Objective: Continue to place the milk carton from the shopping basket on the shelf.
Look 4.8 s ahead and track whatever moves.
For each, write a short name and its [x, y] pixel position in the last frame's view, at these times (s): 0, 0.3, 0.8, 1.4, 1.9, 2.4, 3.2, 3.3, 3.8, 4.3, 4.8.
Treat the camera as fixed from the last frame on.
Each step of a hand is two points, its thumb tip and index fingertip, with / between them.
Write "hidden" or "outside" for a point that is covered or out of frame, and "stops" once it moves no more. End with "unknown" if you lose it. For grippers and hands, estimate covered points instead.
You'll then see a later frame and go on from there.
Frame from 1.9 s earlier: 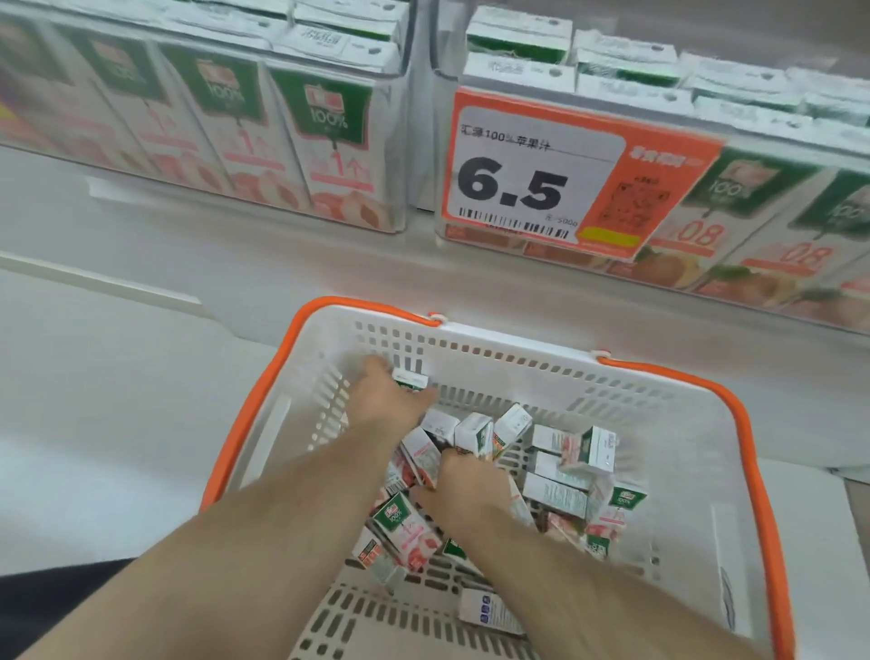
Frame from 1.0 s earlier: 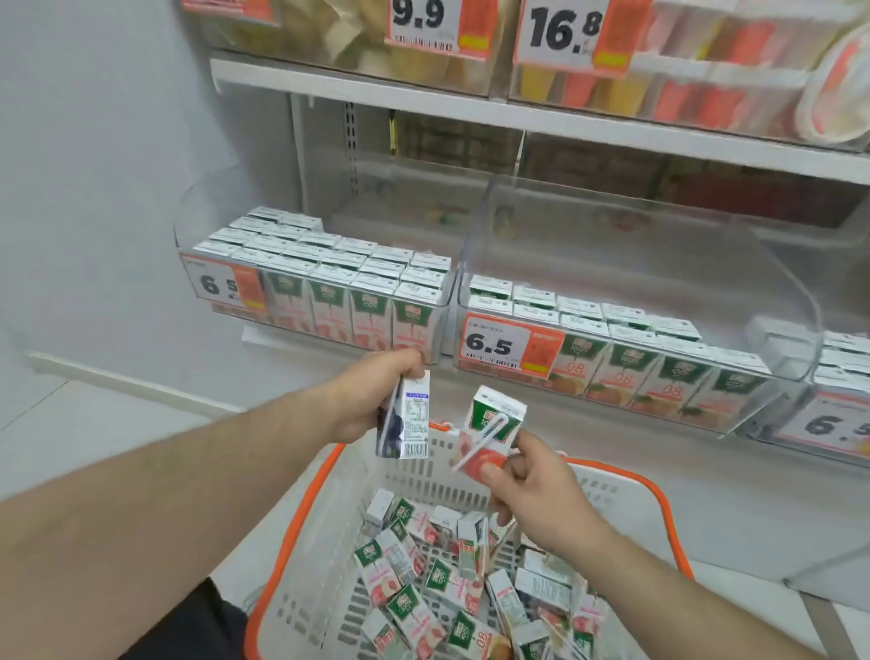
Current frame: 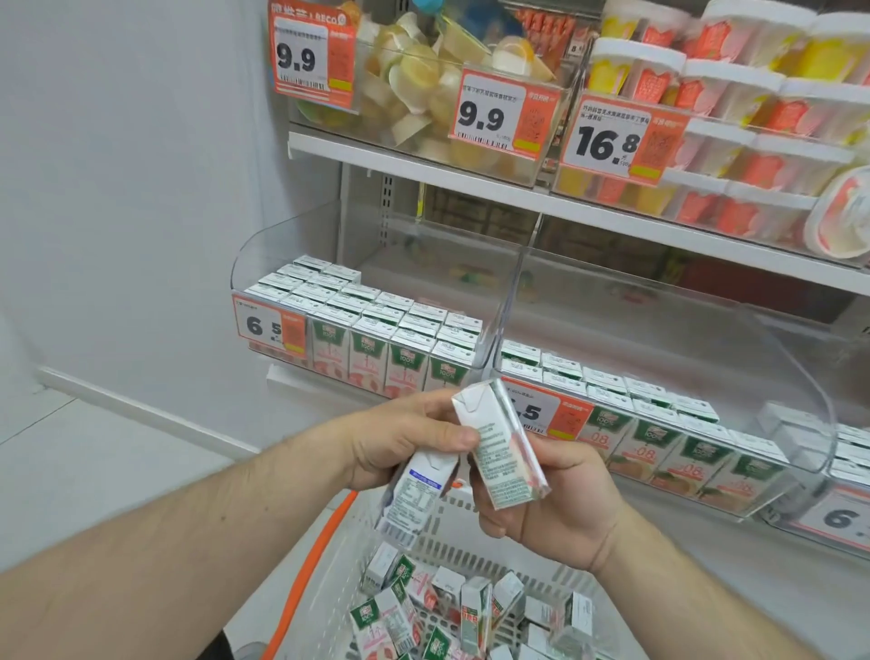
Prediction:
purple grape juice carton: [419, 493] [422, 400] [434, 401] [367, 327] [316, 311] [318, 311] [339, 319] [352, 328] [489, 385] [649, 462] [829, 497]
pink peach juice carton: [500, 444] [460, 383] [468, 377] [442, 283] [392, 260] [372, 282] stops
left hand: [491, 453]/[509, 426] [478, 421]/[460, 384] [479, 403]/[457, 368] [397, 323]/[382, 288] [339, 311]/[333, 304] [343, 312]/[336, 311] [319, 300]/[342, 276] [337, 319]/[355, 278] [482, 393]/[462, 336] [659, 503]/[631, 430] [837, 529]/[810, 476]
right hand: [499, 432]/[456, 446] [529, 409]/[506, 426] [457, 398]/[471, 371] [453, 288]/[461, 276] [391, 265]/[403, 252] [383, 283]/[381, 290] [391, 236]/[382, 239] [407, 251]/[382, 246] [453, 442]/[476, 377] [620, 531]/[604, 431] [850, 527]/[839, 458]

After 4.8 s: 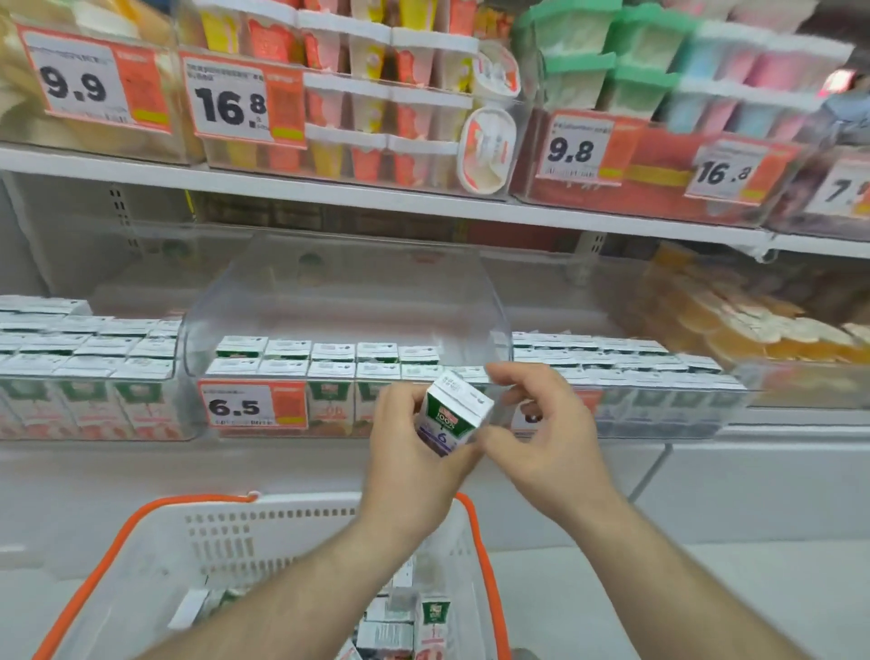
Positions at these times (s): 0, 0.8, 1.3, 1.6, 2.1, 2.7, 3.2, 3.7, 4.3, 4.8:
purple grape juice carton: [453, 412] [704, 319] [669, 341] [672, 344] [677, 349] [677, 349] hidden hidden hidden hidden
pink peach juice carton: [431, 626] [431, 626] [431, 626] [431, 626] [431, 626] [431, 626] [431, 626] [419, 622] [422, 636] [356, 573]
yellow apple juice carton: hidden hidden hidden hidden hidden hidden outside outside outside [245, 577]
left hand: [489, 433]/[451, 396] [580, 434]/[594, 361] [570, 428]/[594, 358] [568, 425]/[593, 357] [565, 429]/[594, 356] [451, 511]/[462, 448] [312, 622]/[322, 592] outside/[383, 657] [336, 651]/[342, 613] [280, 505]/[284, 528]
right hand: [477, 432]/[477, 372] [720, 312]/[729, 293] [674, 338]/[675, 342] [673, 344]/[671, 360] [608, 348]/[650, 350] [450, 461]/[470, 419] [396, 573]/[402, 597] [430, 629]/[431, 575] [443, 619]/[436, 604] [367, 568]/[379, 498]

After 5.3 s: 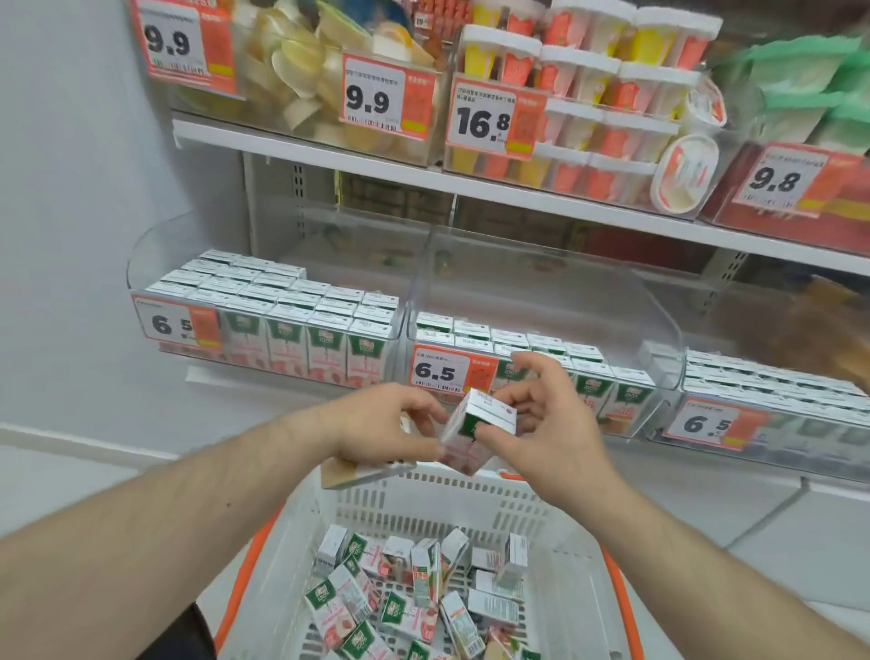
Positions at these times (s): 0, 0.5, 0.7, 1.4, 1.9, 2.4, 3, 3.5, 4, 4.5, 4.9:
pink peach juice carton: [476, 430] [386, 349] [355, 285] [314, 277] stops
yellow apple juice carton: [360, 471] [294, 411] [273, 367] [266, 366] [270, 332] [338, 362] [429, 374] [471, 379] [630, 306] [609, 337] [614, 346]
left hand: [448, 447]/[455, 422] [368, 368]/[380, 345] [326, 309]/[325, 283] [288, 304]/[294, 298] [257, 274]/[277, 275] [296, 291]/[336, 306] [459, 409]/[447, 363] [453, 390]/[447, 357] [482, 441]/[499, 349] [473, 437]/[498, 355] [470, 438]/[498, 356]
right hand: [472, 428]/[503, 359] [391, 361]/[401, 295] [368, 290]/[359, 264] [331, 280]/[326, 278] [323, 244]/[329, 257] [340, 364]/[375, 342] [450, 364]/[423, 378] [465, 336]/[470, 362] [636, 292]/[644, 284] [617, 339]/[621, 355] [598, 339]/[611, 359]

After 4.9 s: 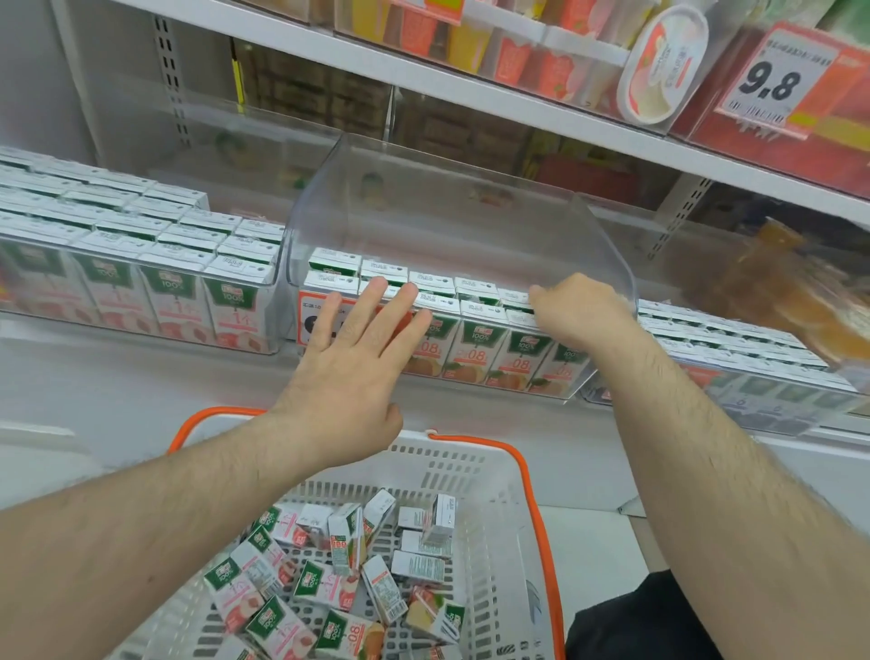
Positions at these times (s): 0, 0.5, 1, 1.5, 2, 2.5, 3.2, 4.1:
purple grape juice carton: hidden hidden outside outside outside [371, 596] [433, 466] [555, 409]
pink peach juice carton: [315, 520] [315, 520] [315, 520] [315, 520] [322, 523] [314, 481] [284, 500] [465, 415]
left hand: [380, 409]/[415, 308] [379, 431]/[414, 336] [297, 525]/[316, 487] [333, 553]/[325, 543] [308, 544]/[325, 499] [310, 472]/[308, 470] [348, 451]/[366, 435] [511, 427]/[511, 384]
right hand: [541, 286]/[554, 310] [459, 365]/[518, 306] [415, 496]/[408, 503] outside/[340, 656] outside [388, 619]/[358, 554] [449, 487]/[427, 420] [525, 434]/[542, 327]

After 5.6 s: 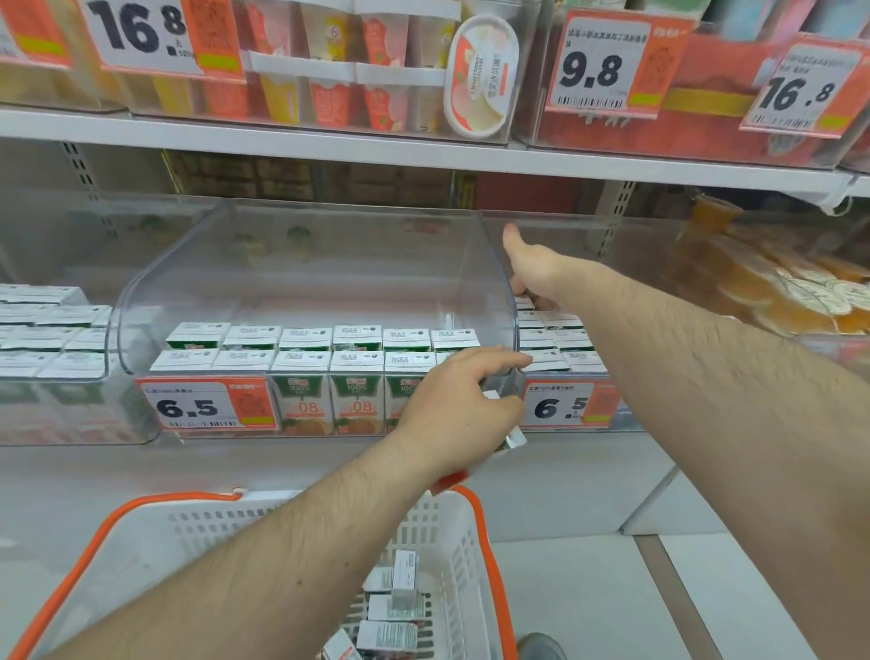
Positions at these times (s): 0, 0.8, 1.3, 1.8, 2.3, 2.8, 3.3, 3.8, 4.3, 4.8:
pink peach juice carton: [487, 449] [366, 492] [296, 518] [122, 417] outside [94, 297] stops
left hand: [510, 396]/[538, 351] [354, 391]/[377, 395] [223, 620]/[326, 448] [160, 464]/[90, 399] outside [23, 438]/[1, 328] [27, 418]/outside [13, 523]/[42, 508] [105, 617]/[133, 592] [167, 626]/[201, 582]
right hand: [508, 224]/[515, 269] [346, 464]/[359, 428] [294, 563]/[267, 473] [240, 455]/[176, 385] outside [78, 290]/[90, 288] [78, 293]/[98, 305] outside [199, 597]/[180, 629] outside/[232, 640]

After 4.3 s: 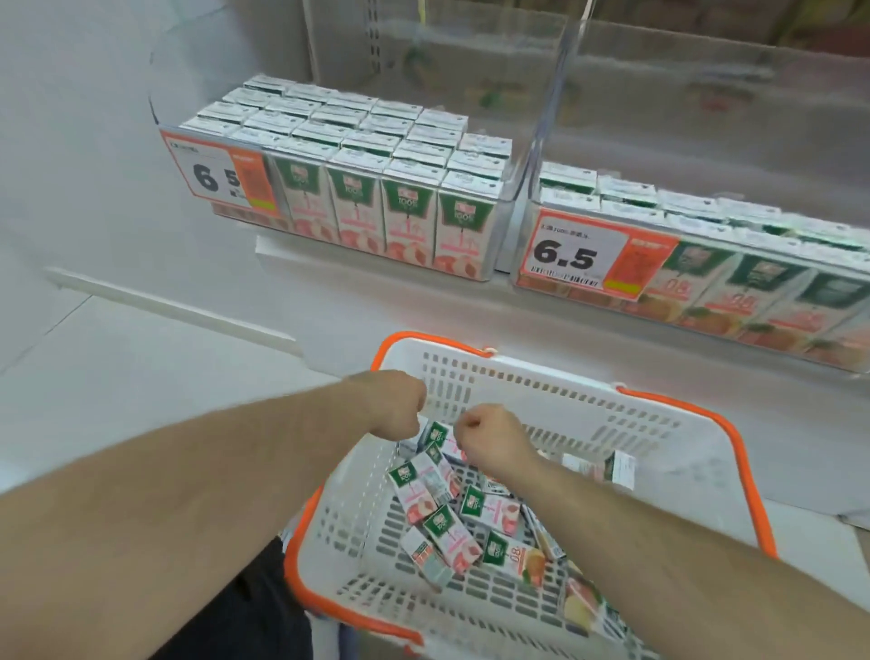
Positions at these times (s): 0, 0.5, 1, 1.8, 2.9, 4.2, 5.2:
purple grape juice carton: [412, 433] [420, 427] [429, 421] [423, 304] [409, 163] [404, 219] [646, 290]
pink peach juice carton: [443, 469] [436, 457] [493, 436] [581, 271] [508, 45] [481, 121] [544, 66]
left hand: [407, 416]/[415, 404] [407, 436]/[427, 413] [420, 425]/[441, 389] [495, 285]/[494, 255] [469, 160]/[445, 66] [355, 77]/[425, 98] [632, 355]/[651, 267]
right hand: [466, 427]/[457, 446] [435, 490]/[447, 464] [468, 452]/[487, 432] [515, 303]/[586, 263] [495, 16]/[519, 30] [450, 70]/[460, 93] [692, 343]/[642, 181]

